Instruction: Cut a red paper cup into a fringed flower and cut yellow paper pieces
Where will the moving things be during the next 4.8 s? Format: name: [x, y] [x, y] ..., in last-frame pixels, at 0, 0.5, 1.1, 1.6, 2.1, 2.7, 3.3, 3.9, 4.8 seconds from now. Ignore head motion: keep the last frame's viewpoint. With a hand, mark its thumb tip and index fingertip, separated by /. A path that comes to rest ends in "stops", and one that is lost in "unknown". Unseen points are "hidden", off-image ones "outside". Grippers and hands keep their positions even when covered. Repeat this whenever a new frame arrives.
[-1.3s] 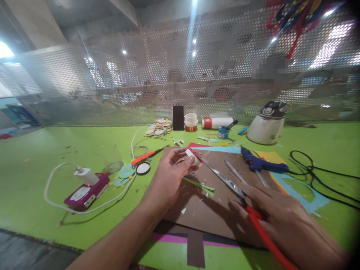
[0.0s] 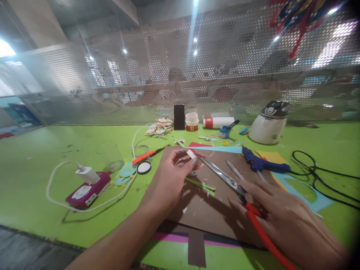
thin curled cup rim strip: [213, 151] [215, 153] [213, 154] hidden hidden [204, 151] stops
right hand: [247, 198]/[235, 184] [238, 202]/[232, 183] [240, 201]/[232, 184] [241, 201]/[233, 184] [244, 199]/[236, 188] [243, 201]/[235, 187] [240, 202]/[236, 190] [239, 203]/[233, 185] [240, 202]/[236, 193]

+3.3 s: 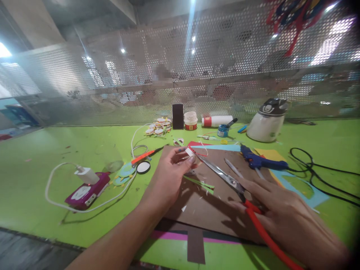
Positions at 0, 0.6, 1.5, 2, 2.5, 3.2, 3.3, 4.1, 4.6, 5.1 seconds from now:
right hand: [237, 199]/[234, 188] [236, 200]/[231, 183] [238, 199]/[234, 190] [237, 198]/[234, 192] [238, 197]/[236, 194] [235, 198]/[231, 189] [237, 197]/[231, 190] [236, 198]/[231, 187] [238, 199]/[232, 190] [236, 199]/[229, 182]

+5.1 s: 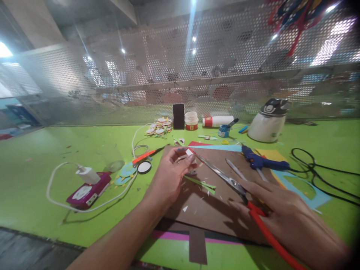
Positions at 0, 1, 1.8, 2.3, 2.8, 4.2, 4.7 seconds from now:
left hand: [196, 154]/[190, 151] [196, 155]/[190, 151] [197, 155]/[191, 152] [196, 156]/[188, 148] [199, 158]/[192, 150] [201, 161]/[190, 151] [201, 164]/[187, 147]
right hand: [238, 199]/[230, 182] [237, 200]/[239, 200] [236, 202]/[242, 205] [239, 200]/[229, 183] [234, 200]/[235, 197] [243, 201]/[236, 192] [236, 199]/[231, 183]

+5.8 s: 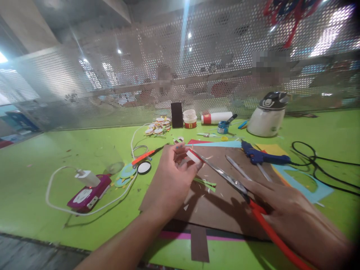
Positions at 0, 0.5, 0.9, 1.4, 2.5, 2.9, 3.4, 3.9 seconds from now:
red and white paper cup base: [194, 156] [195, 156] [198, 155] [198, 157] [210, 174] [210, 188] [200, 171] [200, 169]
scissors with red and yellow handles: [249, 196] [254, 181] [241, 181] [244, 177] [259, 194] [278, 215] stops
thin curled cup rim strip: hidden [200, 151] [206, 151] hidden [244, 255] stops
left hand: [200, 161]/[186, 146] [199, 161]/[182, 143] [204, 168]/[187, 139] [191, 151]/[196, 150] [204, 165]/[217, 163] [214, 171]/[220, 163] [201, 157]/[205, 156] [195, 154]/[202, 164]
right hand: [256, 200]/[233, 189] [252, 184]/[243, 178] [242, 182]/[237, 171] [246, 179]/[240, 170] [241, 176]/[228, 164] [225, 204]/[212, 179] [223, 196]/[215, 182] [222, 190]/[215, 179]

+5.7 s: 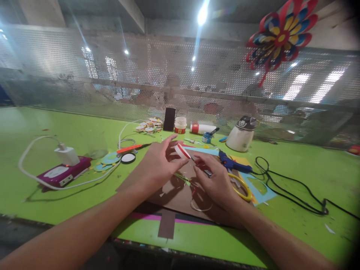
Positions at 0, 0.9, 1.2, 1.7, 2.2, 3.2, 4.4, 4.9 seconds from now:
red and white paper cup base: [182, 152] [184, 154] [190, 163] [194, 166] [179, 153] [160, 138] [166, 145] [165, 143]
thin curled cup rim strip: [199, 208] [199, 208] [199, 208] [199, 208] [199, 208] [190, 190] hidden hidden
bunch of green paper strips: [183, 179] [183, 179] [183, 179] [183, 179] [183, 179] [183, 179] [172, 179] [216, 181]
left hand: [187, 162]/[178, 136] [188, 161]/[181, 140] [193, 172]/[189, 144] [198, 177]/[198, 157] [177, 145]/[183, 151] [159, 131]/[159, 135] [166, 134]/[168, 144] [164, 133]/[166, 144]
right hand: [197, 166]/[191, 155] [196, 158]/[195, 162] [193, 162]/[189, 165] [192, 165]/[195, 173] [196, 162]/[197, 173] [194, 182]/[191, 185] [177, 186]/[184, 184] [209, 208]/[217, 213]

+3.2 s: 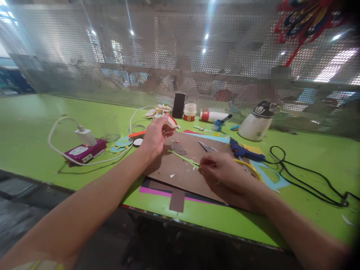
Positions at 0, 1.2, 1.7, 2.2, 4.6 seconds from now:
red and white paper cup base: [171, 122] [177, 129] [175, 127] [178, 129] [176, 134]
scissors with red and yellow handles: [225, 161] [225, 161] [225, 161] [225, 161] [262, 191]
bunch of green paper strips: [187, 160] [183, 162] [229, 164] hidden hidden
left hand: [170, 115]/[169, 119] [178, 118]/[179, 129] [176, 117]/[176, 128] [179, 122]/[178, 128] [179, 131]/[177, 129]
right hand: [204, 166]/[200, 169] [186, 169]/[193, 168] [218, 190]/[226, 195] outside [263, 206]/[258, 185]

